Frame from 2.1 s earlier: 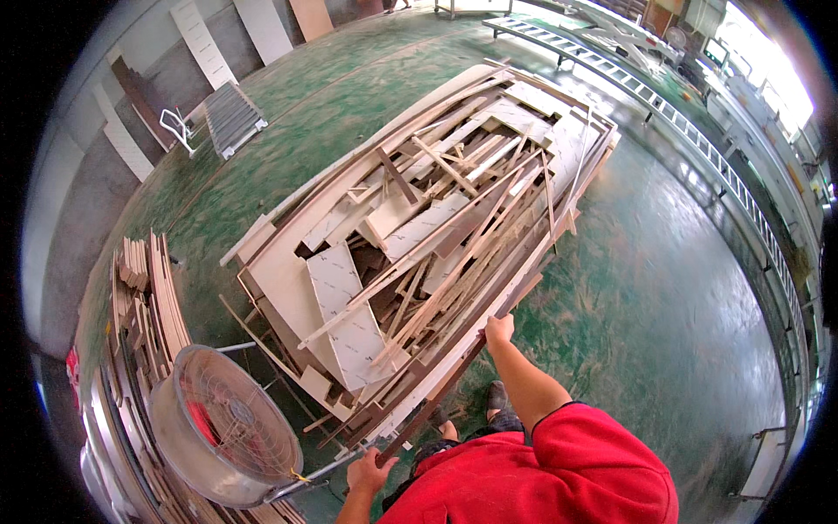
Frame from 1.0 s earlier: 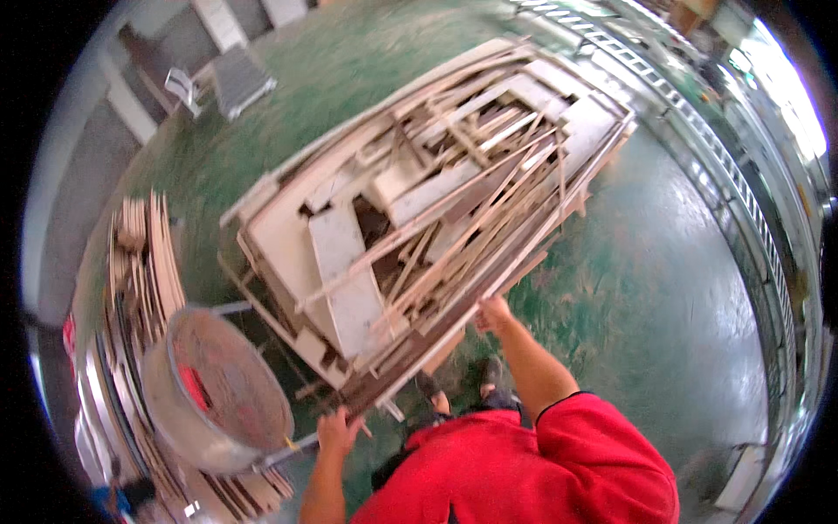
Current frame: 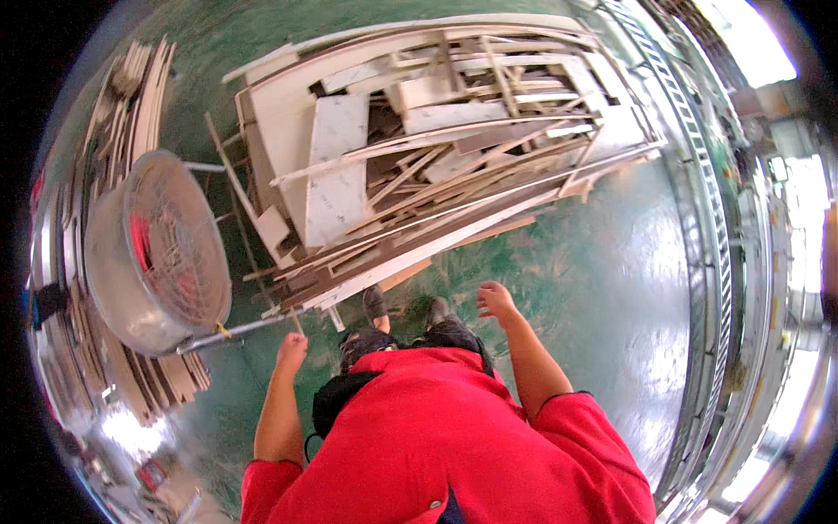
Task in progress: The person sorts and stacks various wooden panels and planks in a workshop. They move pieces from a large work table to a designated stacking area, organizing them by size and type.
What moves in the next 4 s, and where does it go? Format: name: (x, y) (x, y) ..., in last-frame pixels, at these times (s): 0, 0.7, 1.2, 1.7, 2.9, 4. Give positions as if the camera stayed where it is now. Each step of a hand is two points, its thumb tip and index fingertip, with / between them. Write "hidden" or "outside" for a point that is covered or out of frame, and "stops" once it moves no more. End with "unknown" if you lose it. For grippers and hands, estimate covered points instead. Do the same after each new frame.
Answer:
left hand: (306, 340)/(303, 341) (335, 358)/(333, 359) (411, 262)/(408, 265) (513, 194)/(519, 208) (516, 211)/(521, 224) (504, 321)/(496, 324)
right hand: (477, 292)/(479, 289) (522, 322)/(520, 323) (570, 275)/(567, 275) (589, 166)/(590, 171) (592, 164)/(594, 157) (528, 188)/(522, 191)

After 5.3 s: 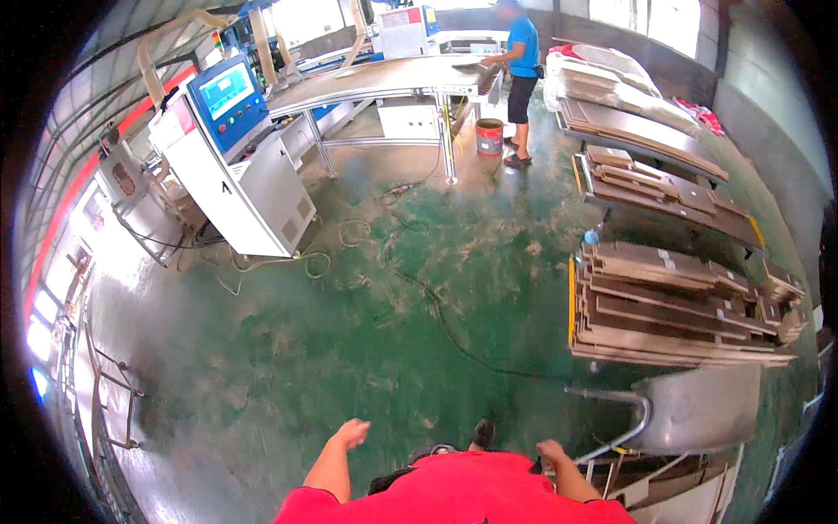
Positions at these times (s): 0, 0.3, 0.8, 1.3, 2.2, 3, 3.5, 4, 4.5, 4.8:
left hand: (366, 425)/(363, 436) (355, 406)/(355, 416) (462, 210)/(459, 216) (461, 193)/(457, 199) (551, 116)/(549, 120) (536, 111)/(533, 115) (553, 84)/(550, 88) (553, 73)/(551, 77) (553, 79)/(552, 83) (541, 81)/(542, 85)
right hand: (535, 446)/(538, 449) (533, 326)/(535, 326) (555, 307)/(556, 313) (573, 222)/(574, 225) (591, 167)/(592, 168) (588, 118)/(587, 120) (575, 106)/(575, 109) (569, 87)/(569, 90) (540, 72)/(539, 74) (536, 81)/(534, 83)

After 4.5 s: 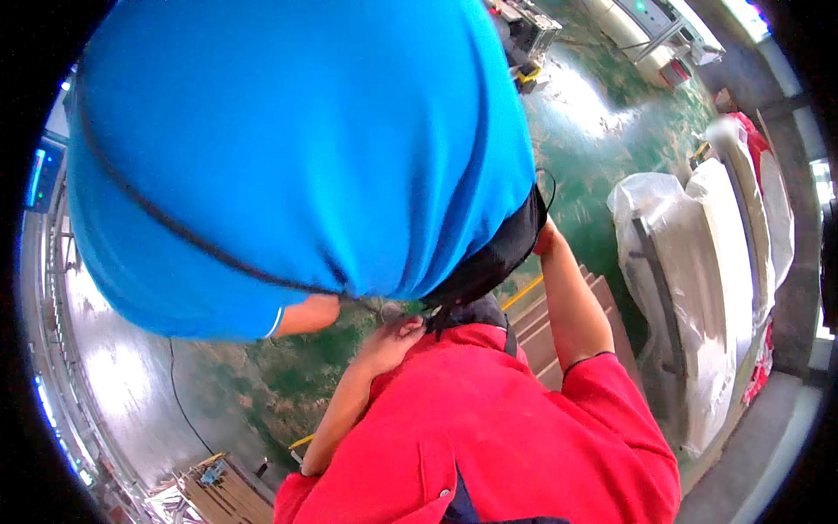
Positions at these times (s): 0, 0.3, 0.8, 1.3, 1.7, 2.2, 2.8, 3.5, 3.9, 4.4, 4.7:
left hand: (418, 330)/(416, 323) (360, 299)/(375, 293) (360, 312)/(367, 309) (426, 344)/(427, 350) (495, 246)/(491, 258) (529, 68)/(507, 60) (507, 86)/(497, 80) (473, 78)/(455, 78) (463, 85)/(451, 91) (488, 18)/(475, 11) outside
right hand: (520, 195)/(502, 199) (496, 192)/(478, 194) (504, 211)/(501, 217) (572, 210)/(569, 210) (577, 155)/(573, 158) (575, 145)/(573, 149) (582, 122)/(578, 126) (561, 103)/(559, 107) (564, 98)/(562, 102) stops

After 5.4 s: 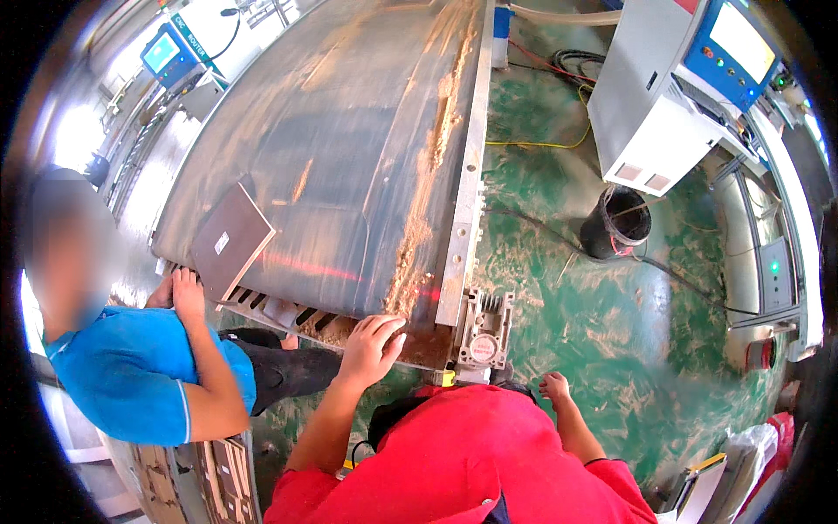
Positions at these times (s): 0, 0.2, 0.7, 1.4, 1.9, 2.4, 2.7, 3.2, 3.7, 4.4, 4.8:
left hand: (401, 337)/(402, 322) (398, 327)/(400, 312) (449, 308)/(453, 293) (609, 308)/(593, 293) (631, 191)/(619, 179) (570, 107)/(564, 103) (536, 43)/(552, 51) (488, 12)/(491, 15) outside/(448, 1) (429, 6)/(417, 9) (425, 0)/(416, 5)
right hand: (544, 376)/(542, 376) (542, 375)/(540, 374) (553, 404)/(550, 405) (609, 323)/(604, 322) (623, 230)/(616, 232) (614, 64)/(602, 62) (555, 64)/(550, 54) (540, 39)/(538, 36) outside outside outside

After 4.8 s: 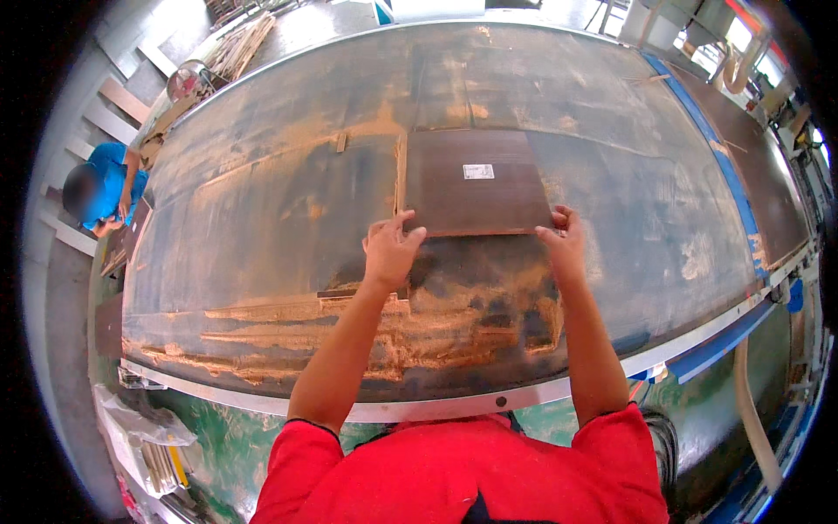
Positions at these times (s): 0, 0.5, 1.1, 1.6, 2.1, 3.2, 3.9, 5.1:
square brown panel with white label: (478, 181) (484, 203) (360, 255) (199, 350) (192, 384) (252, 432) (219, 451) (221, 434)
short narrow wooden stick: (399, 172) (399, 172) (398, 180) (397, 188) (418, 184) (491, 202) (425, 156) (483, 139)
left hand: (420, 232)/(406, 215) (412, 213)/(427, 213) (298, 317)/(311, 287) (196, 419)/(198, 403) (199, 447)/(203, 434) (261, 499)/(258, 481) (252, 509)/(241, 504) (236, 495)/(233, 485)
right hand: (540, 226)/(555, 206) (578, 249)/(597, 229) (469, 310)/(505, 258) (397, 207)/(416, 199) (425, 196)/(436, 193) (499, 218)/(507, 212) (444, 175)/(447, 169) (488, 143)/(495, 145)

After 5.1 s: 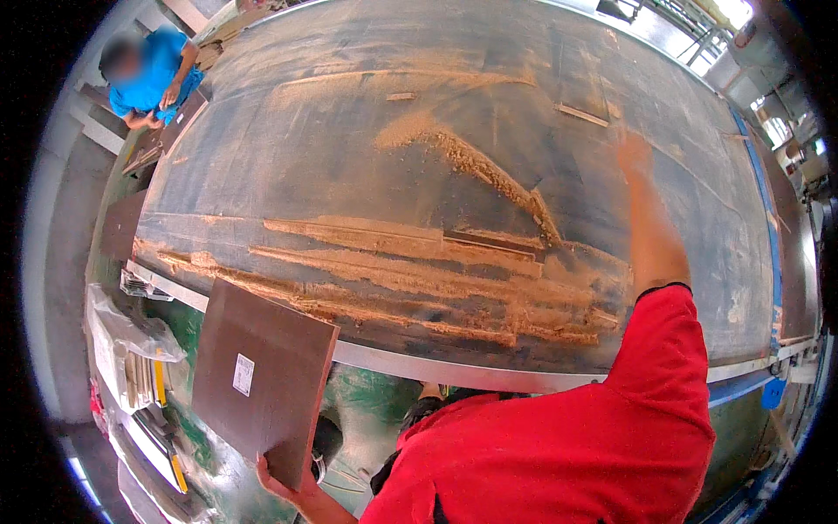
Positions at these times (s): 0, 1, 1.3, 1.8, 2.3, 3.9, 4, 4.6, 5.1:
square brown panel with white label: (262, 377) (258, 382) (264, 377) (303, 341) (299, 395) (229, 432) (228, 431) (236, 456) (220, 470)
short narrow wooden stick: (618, 138) (345, 153) (503, 118) (708, 315) (656, 318) (268, 216) (277, 213) (676, 417) (519, 389)
left hand: (264, 456)/(256, 439) (254, 463)/(255, 439) (279, 456)/(261, 442) (310, 436)/(274, 424) (288, 493)/(270, 465) (250, 510)/(247, 487) (249, 508)/(246, 485) (223, 521)/(224, 497) outside/(219, 504)
right hand: (622, 144)/(625, 147) (371, 168)/(372, 166) (524, 148)/(523, 140) (707, 337)/(709, 329) (648, 341)/(655, 335) (273, 234)/(283, 224) (284, 232)/(293, 222) (662, 445)/(671, 437) (514, 405)/(529, 399)

